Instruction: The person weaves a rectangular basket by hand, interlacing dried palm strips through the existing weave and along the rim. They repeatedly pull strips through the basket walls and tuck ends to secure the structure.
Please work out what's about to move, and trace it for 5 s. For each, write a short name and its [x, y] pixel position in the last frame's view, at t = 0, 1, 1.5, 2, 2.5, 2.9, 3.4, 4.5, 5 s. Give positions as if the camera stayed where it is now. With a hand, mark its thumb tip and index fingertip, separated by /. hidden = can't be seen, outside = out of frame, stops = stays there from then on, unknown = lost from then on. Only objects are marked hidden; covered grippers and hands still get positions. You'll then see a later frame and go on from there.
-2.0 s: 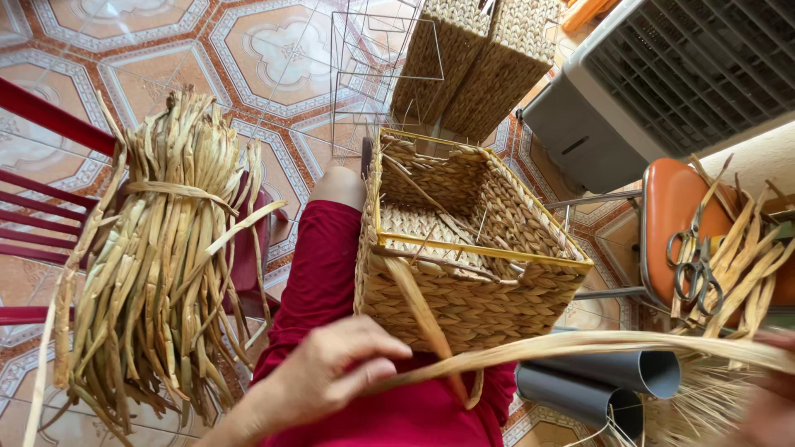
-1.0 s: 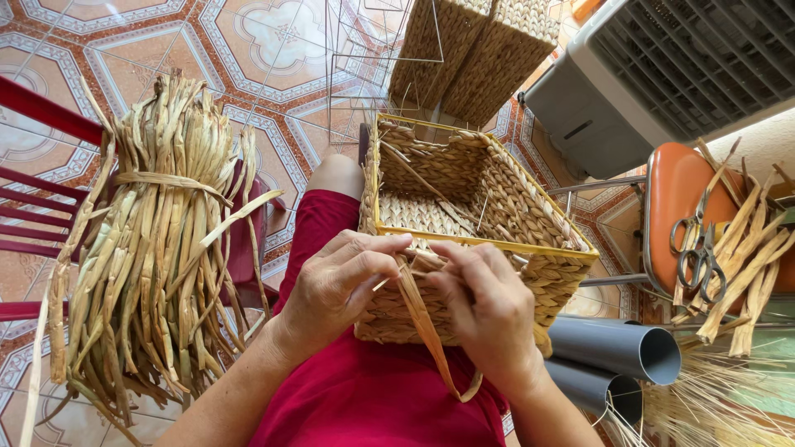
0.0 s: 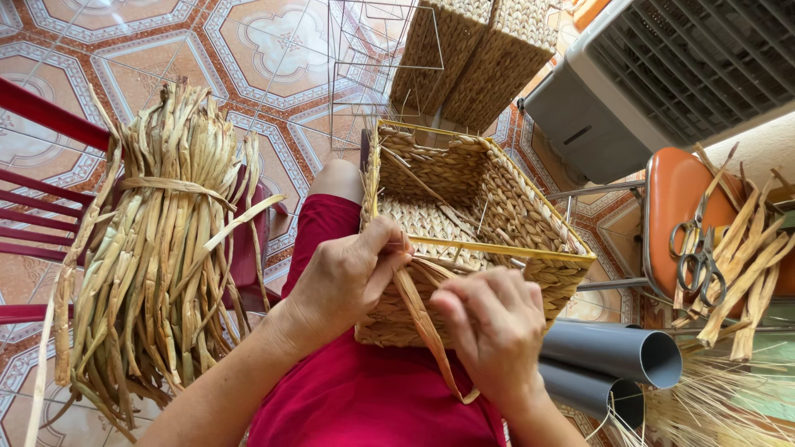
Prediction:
long wide dried palm strip: [441, 269] [498, 300] [490, 270] [496, 276] [470, 283] [533, 283] [584, 331] [377, 209] [422, 198]
short tapered dried palm strip: [429, 333] [437, 301] [473, 338] [473, 338] [488, 380] hidden hidden [487, 316] [483, 326]
left hand: [410, 251]/[399, 244] [412, 262]/[411, 253] [441, 279]/[453, 256] [412, 252]/[406, 227] [448, 274]/[447, 245] [447, 267]/[442, 256] [445, 269]/[443, 256] [441, 287]/[440, 274] [434, 291]/[427, 285]
right hand: [429, 293]/[443, 282] [449, 269]/[449, 258] [487, 285]/[512, 251] [498, 294]/[517, 277] [484, 307]/[474, 278] [582, 318]/[572, 277] [667, 401]/[637, 383] [476, 241]/[458, 221] [428, 241]/[435, 237]

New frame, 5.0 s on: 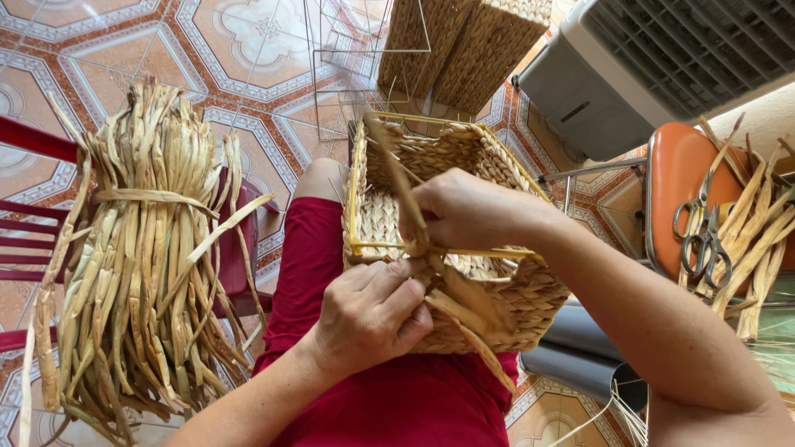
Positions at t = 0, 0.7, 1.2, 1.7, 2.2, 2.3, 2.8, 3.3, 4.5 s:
long wide dried palm strip: [404, 199] [403, 191] [430, 224] [482, 252] [441, 294] [502, 257] [420, 305] [412, 267] [467, 250]
short tapered dried palm strip: [472, 335] [484, 327] [489, 330] [493, 328] [491, 330] [489, 328] [494, 328] [491, 321] [514, 316]
left hand: [420, 298]/[411, 294] [415, 305]/[408, 301] [411, 303]/[406, 300] [420, 303]/[411, 299] [417, 304]/[411, 295] [415, 304]/[407, 299] [419, 304]/[406, 297] [417, 305]/[407, 294] [421, 263]/[407, 231]
right hand: [414, 243]/[421, 237] [414, 258]/[402, 257] [392, 250]/[365, 246] [430, 280]/[403, 270] [459, 262]/[452, 262] [467, 245]/[462, 251] [423, 270]/[410, 256] [401, 210]/[407, 205] [487, 248]/[474, 246]

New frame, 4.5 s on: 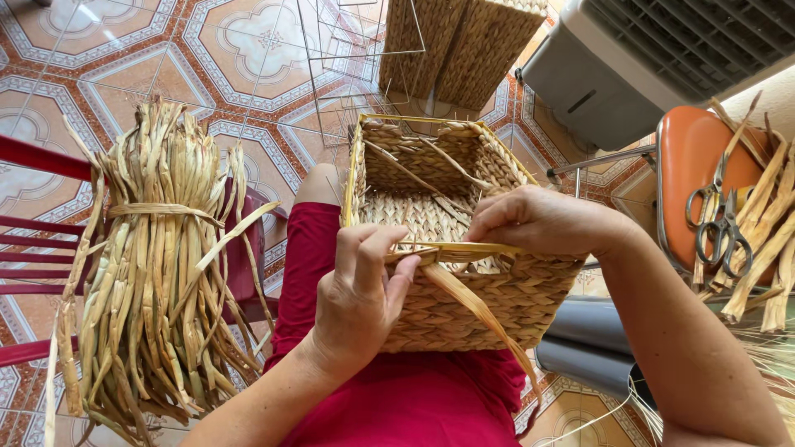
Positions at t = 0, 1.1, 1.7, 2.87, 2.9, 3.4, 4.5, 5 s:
long wide dried palm strip: [460, 250] [366, 328] [209, 288] [324, 339] [324, 337] [331, 333] [332, 378] [329, 378]
short tapered dried palm strip: [482, 313] [482, 313] [482, 313] [455, 293] [445, 286] [518, 389] [490, 306] [487, 310]
left hand: [413, 264]/[394, 234] [425, 254]/[428, 247] [216, 269]/[309, 291] [418, 270]/[419, 261] [418, 266]/[418, 259] [424, 261]/[420, 254] [403, 284]/[403, 260] [396, 279]/[382, 280]
right hand: [482, 247]/[469, 245] [405, 389]/[380, 320] [478, 263]/[461, 229] [438, 299]/[458, 275] [440, 295]/[458, 276] [452, 248]/[453, 228] [412, 243]/[404, 227] [401, 245]/[392, 262]

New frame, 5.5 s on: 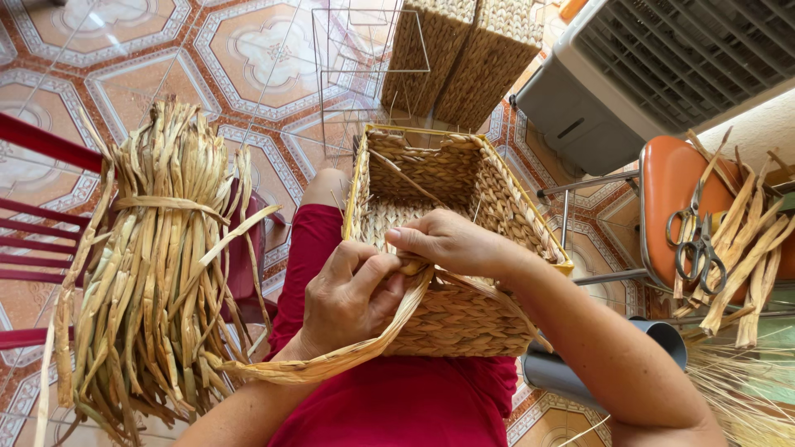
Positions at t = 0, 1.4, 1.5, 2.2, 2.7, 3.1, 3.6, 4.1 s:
long wide dried palm strip: [342, 360] [370, 374] [378, 366] [355, 367] [334, 234] [327, 271] [327, 269] [354, 280]
short tapered dried palm strip: [491, 294] [360, 292] [363, 294] [331, 333] [183, 388] [228, 369] [393, 279] [367, 320]
left hand: [404, 273]/[396, 260] [348, 329]/[324, 304] [347, 362]/[315, 356] [251, 406]/[271, 392] [379, 293]/[382, 274] [398, 270]/[397, 238] [409, 291]/[409, 275] [349, 285]/[329, 274]
right hand: [390, 235]/[398, 258] [463, 246]/[446, 240] [464, 247]/[447, 241] [427, 268]/[428, 254] [417, 255]/[420, 244] [436, 251]/[431, 244] [418, 254]/[415, 243] [413, 267]/[415, 263]

